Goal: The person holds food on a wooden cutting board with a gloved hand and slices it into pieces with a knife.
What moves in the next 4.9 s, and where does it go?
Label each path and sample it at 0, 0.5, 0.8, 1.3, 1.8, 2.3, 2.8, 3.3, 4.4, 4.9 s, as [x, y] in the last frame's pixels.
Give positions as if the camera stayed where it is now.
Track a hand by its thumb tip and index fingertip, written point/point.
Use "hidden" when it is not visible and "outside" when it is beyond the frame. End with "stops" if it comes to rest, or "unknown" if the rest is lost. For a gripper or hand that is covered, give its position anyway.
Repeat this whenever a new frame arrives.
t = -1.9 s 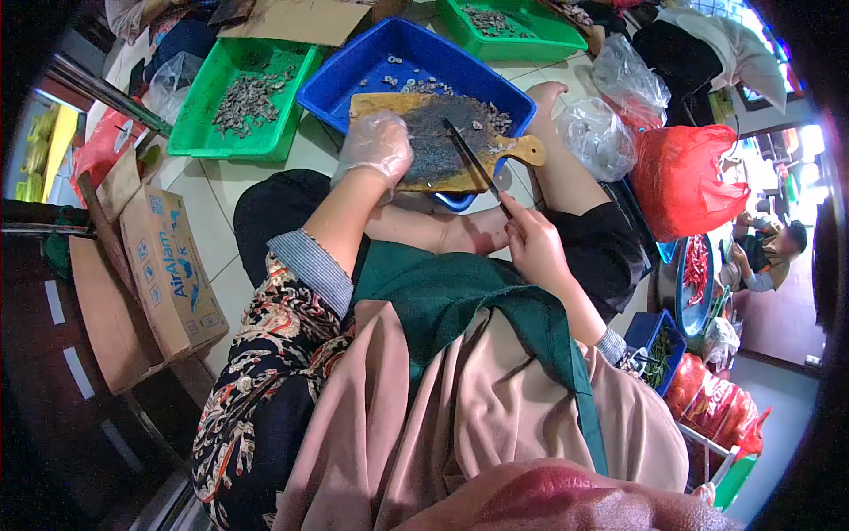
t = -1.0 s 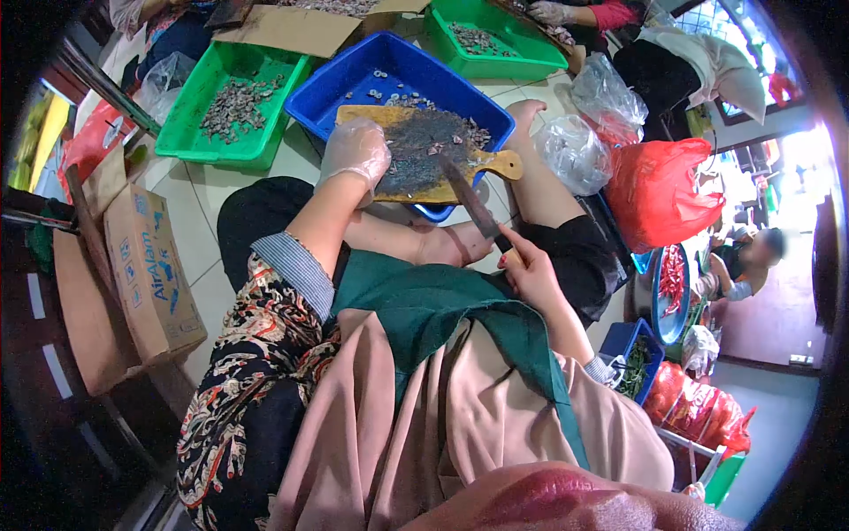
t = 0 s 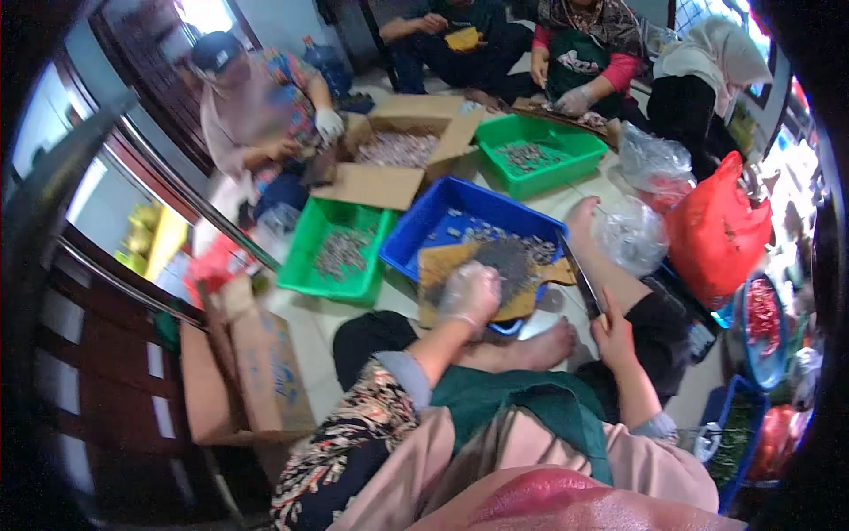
kitchen knife with yellow handle: [586, 285] [580, 277] [578, 279] [576, 277] [576, 278] [579, 273] [619, 226] [619, 217] [627, 219] [626, 220]
left hand: [495, 279]/[489, 282] [520, 282]/[514, 280] [515, 287]/[511, 282] [525, 323]/[509, 295] [519, 333]/[502, 303] [487, 238]/[478, 236] [419, 182]/[415, 189] [389, 160]/[382, 160] [395, 175]/[385, 170] [397, 172]/[387, 161]
right hand: [594, 324]/[604, 289] [593, 316]/[601, 279] [590, 318]/[601, 279] [591, 316]/[599, 281] [592, 318]/[598, 286] [590, 315]/[597, 283] [628, 265]/[633, 258] [621, 254]/[627, 253] stops

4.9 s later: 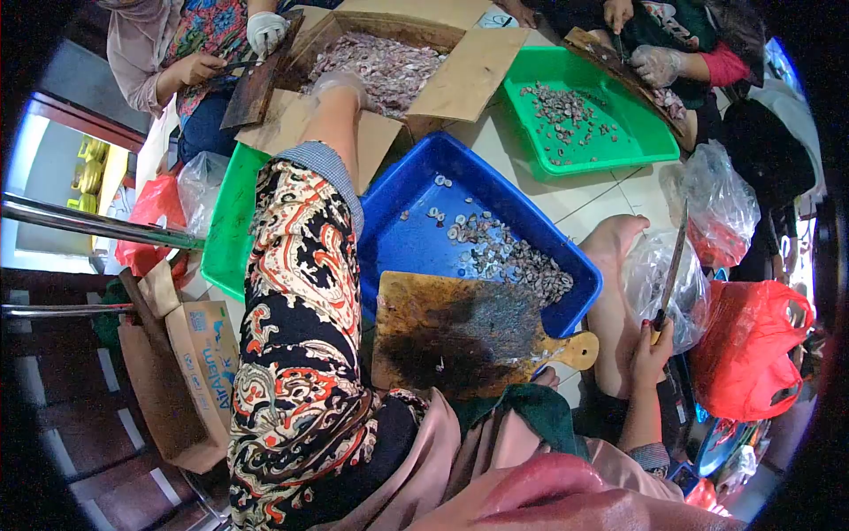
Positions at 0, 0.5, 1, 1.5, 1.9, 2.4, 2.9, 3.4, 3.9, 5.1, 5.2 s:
kitchen knife with yellow handle: [671, 275] [671, 275] [670, 275] [668, 274] [667, 266] [664, 269] [637, 256] [622, 306] [618, 299] [618, 332] [614, 331]
handful of small pinkish squid: hidden hidden hidden [370, 84] [426, 232] [434, 285] [430, 309] [427, 294] [430, 312] [441, 294] [441, 300]
wooden cutting board: [460, 335] [460, 335] [460, 335] [460, 335] [460, 335] [460, 335] [460, 335] [461, 329] [460, 314] [461, 304] [461, 304]
left hand: [358, 100]/[344, 78] [369, 107]/[363, 75] [370, 104]/[373, 73] [388, 79]/[380, 65] [458, 255]/[456, 227] [454, 351]/[457, 317] [447, 363]/[453, 332] [402, 329]/[409, 309] [355, 329]/[398, 312] [439, 316]/[438, 301] [434, 324]/[433, 309]
right hand: [646, 323]/[653, 319] [646, 323]/[653, 320] [647, 322]/[653, 321] [646, 322]/[652, 319] [643, 312]/[655, 304] [640, 309]/[649, 307] [611, 306]/[620, 297] [573, 346]/[583, 337] [580, 351]/[592, 342] [578, 375]/[590, 368] [578, 374]/[588, 368]

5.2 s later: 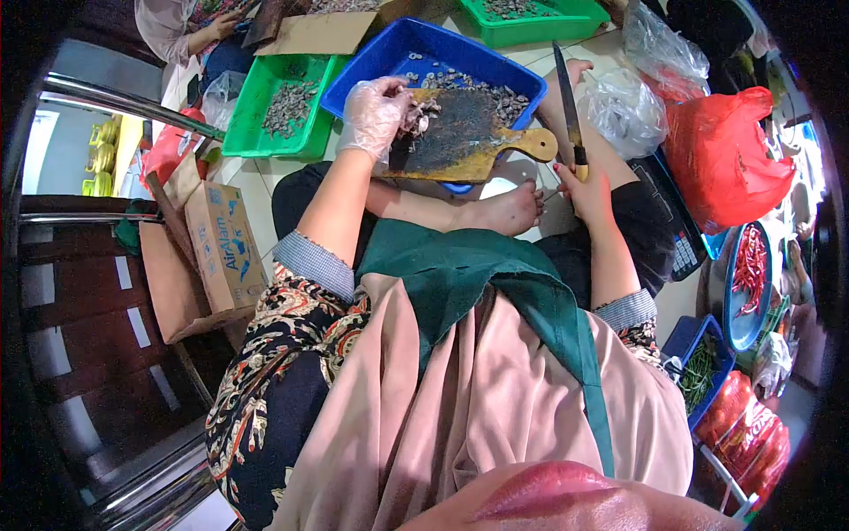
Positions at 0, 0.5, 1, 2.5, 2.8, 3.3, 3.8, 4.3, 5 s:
kitchen knife with yellow handle: [570, 114] [498, 187] [495, 177] [487, 180] [490, 174] [488, 176] [488, 172] [492, 181] [500, 161]
left hand: [405, 93]/[404, 84] [442, 148]/[439, 138] [443, 147]/[446, 139] [451, 148]/[449, 139] [444, 151]/[440, 143] [446, 143]/[445, 134] [453, 138]/[453, 133] [452, 135]/[449, 134] [418, 145]/[416, 139]
right hand: [554, 163]/[565, 166] [524, 232]/[524, 210] [523, 233]/[517, 193] [521, 242]/[508, 202] [518, 234]/[509, 195] [518, 236]/[507, 196] [518, 230]/[507, 191] [520, 241]/[513, 200] [535, 217]/[522, 179]

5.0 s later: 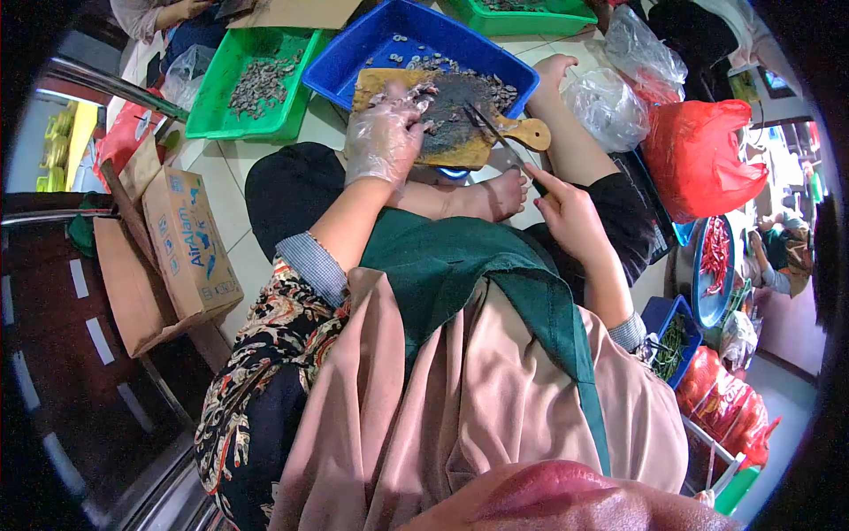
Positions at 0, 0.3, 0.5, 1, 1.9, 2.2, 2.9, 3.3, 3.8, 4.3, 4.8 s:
kitchen knife with yellow handle: [508, 149] [490, 164] [492, 162] [484, 169] [472, 167] [472, 169] [477, 165] [473, 165] [475, 164] [477, 163] [463, 173]
left hand: [419, 126]/[416, 120] [429, 129]/[426, 125] [426, 128]/[426, 120] [425, 131]/[420, 122] [432, 131]/[425, 125] [428, 135]/[423, 129] [435, 133]/[429, 122] [432, 127]/[425, 123] [434, 129]/[430, 121] [434, 128]/[433, 123] [398, 99]/[391, 97]
right hand: [541, 205]/[529, 167] [526, 220]/[511, 181] [527, 218]/[516, 178] [520, 223]/[507, 181] [506, 221]/[492, 184] [506, 221]/[492, 186] [509, 222]/[498, 180] [508, 220]/[494, 184] [506, 221]/[495, 183] [507, 214]/[496, 177] [506, 221]/[486, 186]

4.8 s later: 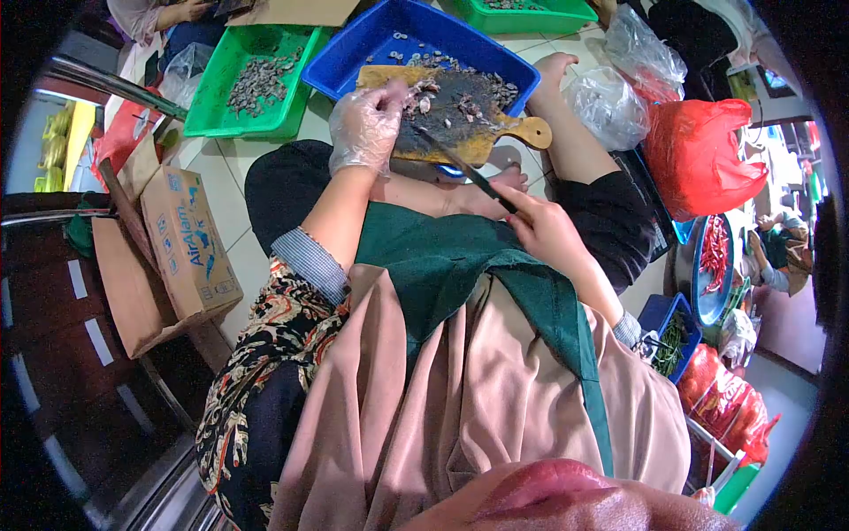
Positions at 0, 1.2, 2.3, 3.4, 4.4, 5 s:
kitchen knife with yellow handle: [470, 173] [540, 150] [524, 129] [538, 128] [535, 118] [494, 176]
left hand: [404, 98]/[396, 95] [425, 121]/[423, 115] [428, 119]/[421, 104] [453, 122]/[446, 124] [452, 126]/[442, 129] [444, 130]/[433, 133]
right hand: [513, 221]/[493, 186] [578, 199]/[564, 164] [563, 171]/[551, 142] [546, 163]/[545, 170] [547, 165]/[551, 170] [529, 226]/[525, 198]

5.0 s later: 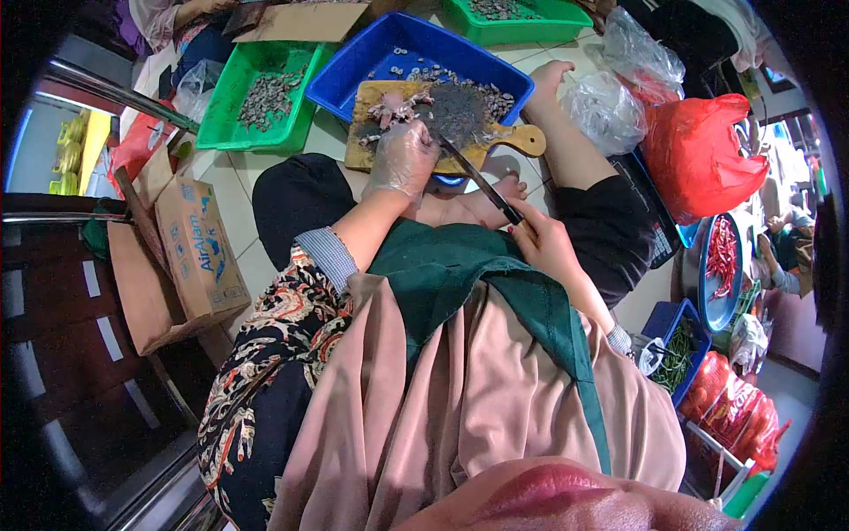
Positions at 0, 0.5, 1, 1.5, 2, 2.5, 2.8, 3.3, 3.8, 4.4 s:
kitchen knife with yellow handle: [480, 182] [476, 170] [503, 161] [547, 154] [522, 169] [490, 178] [481, 174] [481, 175] [478, 173] [480, 165]
left hand: [433, 140]/[422, 143] [428, 148]/[418, 146] [432, 132]/[428, 135] [485, 134]/[481, 130] [430, 115]/[425, 109] [443, 136]/[435, 139] [442, 135]/[435, 136] [441, 137]/[435, 136] [439, 138]/[433, 137] [426, 124]/[427, 122]
right hand: [517, 230]/[512, 202] [509, 222]/[504, 192] [522, 212]/[523, 179] [547, 202]/[557, 174] [534, 214]/[538, 184] [518, 232]/[511, 199] [513, 225]/[501, 193] [515, 230]/[503, 199] [515, 227]/[501, 195] [518, 214]/[504, 178]

